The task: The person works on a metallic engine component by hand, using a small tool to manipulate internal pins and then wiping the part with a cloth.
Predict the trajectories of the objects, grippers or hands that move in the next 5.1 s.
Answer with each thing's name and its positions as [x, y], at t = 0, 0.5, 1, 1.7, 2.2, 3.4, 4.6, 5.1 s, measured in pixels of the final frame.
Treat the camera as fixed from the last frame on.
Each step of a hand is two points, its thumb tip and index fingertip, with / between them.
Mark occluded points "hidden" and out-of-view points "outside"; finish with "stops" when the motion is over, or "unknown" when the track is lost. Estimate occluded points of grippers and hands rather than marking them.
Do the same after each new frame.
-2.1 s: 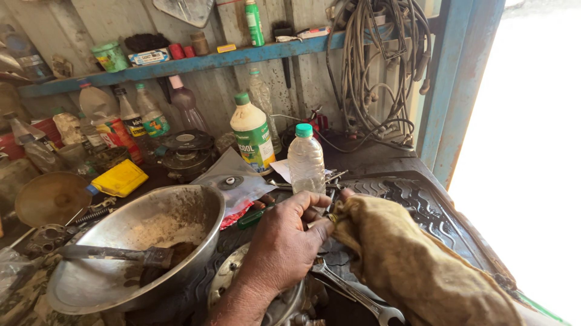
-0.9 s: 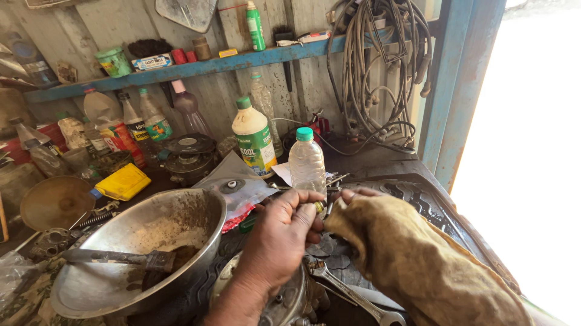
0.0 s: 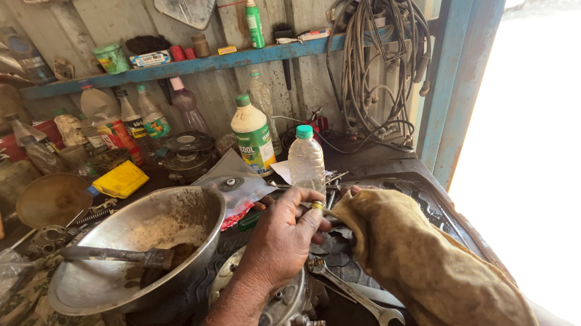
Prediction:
dirty tan cloth: [427, 259] [420, 262] [426, 261] [432, 267] [434, 265] [425, 271] [427, 262] [425, 259]
brass sleeve with hex end: [321, 208] [316, 205] [331, 214] [327, 208] [331, 215] [319, 212] [319, 211] [332, 207]
left hand: [321, 210]/[325, 202] [323, 212]/[316, 202] [332, 222]/[325, 206] [329, 216]/[324, 204] [327, 214]/[326, 209] [327, 217]/[322, 207] [325, 216]/[316, 207] [322, 207]/[317, 207]
right hand: [339, 222]/[332, 210] [334, 212]/[324, 208] [341, 204]/[334, 206] [346, 203]/[340, 200] [346, 201]/[339, 206] [338, 208]/[335, 206] [347, 194]/[340, 192] [354, 205]/[348, 202]

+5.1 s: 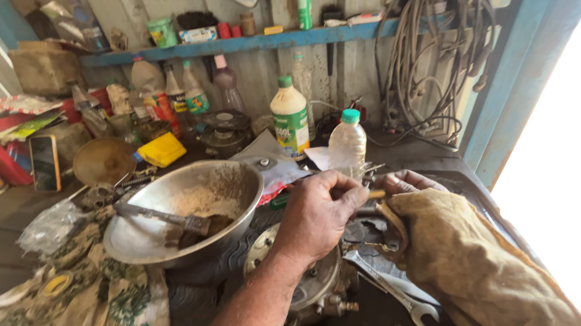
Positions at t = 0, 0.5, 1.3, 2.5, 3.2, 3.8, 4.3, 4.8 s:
dirty tan cloth: [468, 258] [464, 250] [462, 252] [477, 251] [477, 252] [496, 266] [448, 277] [448, 277]
brass sleeve with hex end: [376, 194] [370, 210] [359, 197] [372, 196] [371, 201] [375, 185] [375, 187] [375, 200]
left hand: [366, 193]/[359, 192] [373, 214]/[370, 196] [367, 207]/[360, 180] [372, 209]/[365, 194] [375, 212]/[370, 198] [366, 193]/[367, 190] [367, 193]/[369, 191] [372, 211]/[367, 196]
right hand: [395, 196]/[387, 193] [427, 187]/[412, 173] [376, 196]/[366, 187] [395, 181]/[382, 175] [383, 190]/[377, 187] [402, 200]/[402, 175] [386, 195]/[387, 200] [383, 203]/[376, 199]

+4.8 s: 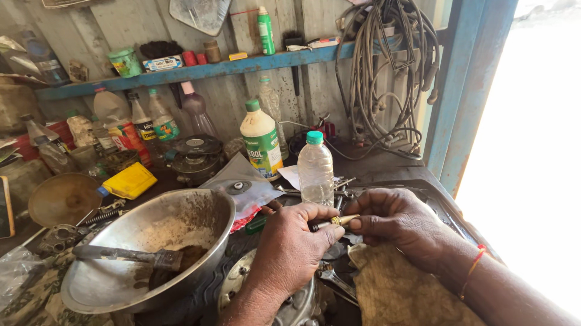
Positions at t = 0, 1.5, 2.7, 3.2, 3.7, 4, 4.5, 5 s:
dirty tan cloth: [404, 292] [404, 292] [404, 292] [404, 292] [411, 303] [397, 288] [380, 283] [396, 308]
brass sleeve with hex end: [344, 220] [342, 222] [330, 244] [296, 279] [296, 278] hidden hidden hidden
small steel plunger pin: [322, 225] [329, 214] [309, 197] [284, 184] [323, 203] [337, 215] hidden hidden
left hand: [340, 232]/[335, 217] [328, 209]/[324, 220] [298, 190]/[305, 191] [268, 177]/[277, 176] [326, 210]/[330, 204] [334, 221]/[331, 215] [330, 217]/[326, 220] [329, 215]/[328, 220]
right hand: [352, 222]/[346, 218] [348, 231]/[350, 236] [338, 249]/[343, 251] [306, 285]/[301, 268] [374, 259]/[384, 245] [363, 235]/[387, 234] [341, 224]/[347, 227] [340, 229]/[344, 221]

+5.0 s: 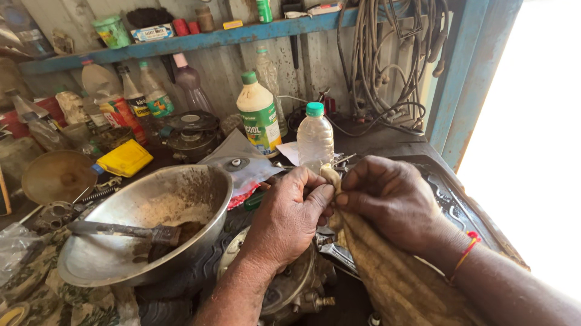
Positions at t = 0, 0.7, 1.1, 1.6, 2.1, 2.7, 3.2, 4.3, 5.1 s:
dirty tan cloth: [399, 276] [404, 302] [420, 322] [422, 315] [423, 324] [425, 321] outside [389, 278] [400, 263]
small steel plunger pin: hidden hidden hidden hidden [330, 185] hidden hidden [331, 194] [335, 197]
left hand: [331, 187]/[329, 193] [329, 184]/[325, 206] [338, 193]/[334, 193] [333, 184]/[326, 197] [337, 193]/[335, 188] [337, 186]/[327, 196] [336, 185]/[329, 188] [320, 178]/[327, 186] [330, 203]/[325, 178]
right hand: [342, 202]/[345, 194] [345, 193]/[358, 184] [350, 192]/[361, 179] [349, 194]/[360, 181] [348, 197]/[354, 181] [348, 195]/[354, 181] [345, 199]/[350, 182] [357, 180]/[354, 174] [352, 187]/[343, 177]

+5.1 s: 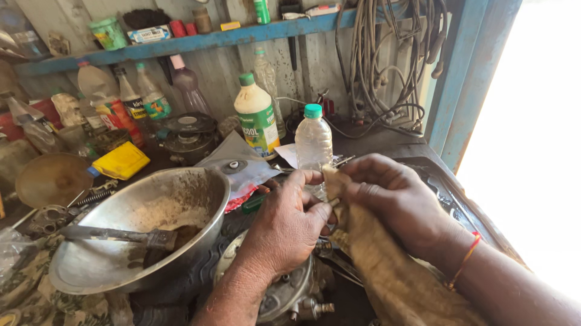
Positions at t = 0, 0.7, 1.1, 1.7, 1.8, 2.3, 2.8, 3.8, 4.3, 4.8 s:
dirty tan cloth: [395, 272] [395, 275] [395, 270] [401, 279] [401, 280] [405, 285] [403, 286] [403, 286] [400, 286] [405, 277]
small steel plunger pin: [332, 203] [343, 210] [338, 206] [338, 211] [339, 212] [336, 211] hidden hidden [332, 209] [329, 206]
left hand: [327, 209]/[322, 183] [339, 217]/[331, 172] [335, 213]/[329, 180] [330, 209]/[328, 180] [330, 212]/[326, 182] [337, 215]/[326, 176] stops
right hand: [348, 193]/[340, 183] [351, 187]/[349, 188] [356, 190]/[346, 184] [354, 213]/[344, 200] [355, 212]/[345, 200] [351, 215]/[354, 203] [349, 218]/[352, 205] [344, 207]/[357, 191] [354, 198]/[356, 184] [361, 182]/[357, 186]

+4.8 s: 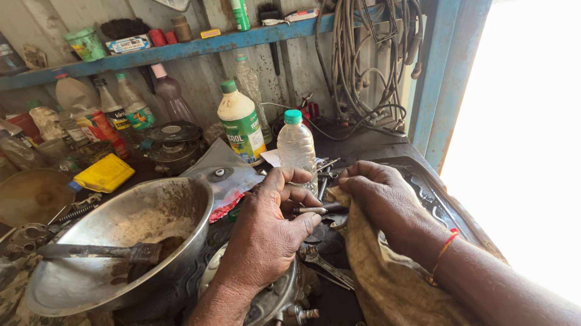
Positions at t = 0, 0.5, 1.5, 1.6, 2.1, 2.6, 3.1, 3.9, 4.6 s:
dirty tan cloth: [390, 276] [391, 277] [393, 295] [394, 296] [394, 295] [393, 293] [390, 284] [388, 277] [393, 283]
small steel plunger pin: [310, 210] [312, 203] [315, 218] [315, 219] [314, 217] [314, 215] [313, 214] [316, 200] hidden
left hand: [318, 215]/[309, 180] [307, 200]/[302, 184] [311, 206]/[307, 190] [311, 206]/[307, 190] [312, 210]/[309, 188] [318, 212]/[309, 183] [321, 219]/[313, 183] [313, 205]/[317, 196] [309, 195]/[299, 200]
right hand: [344, 183]/[340, 187] [339, 190]/[326, 189] [330, 223]/[322, 212] [331, 223]/[322, 213] [331, 224]/[332, 211] [335, 222]/[336, 218] [338, 204]/[333, 206] [344, 190]/[336, 189] [319, 214]/[313, 205]

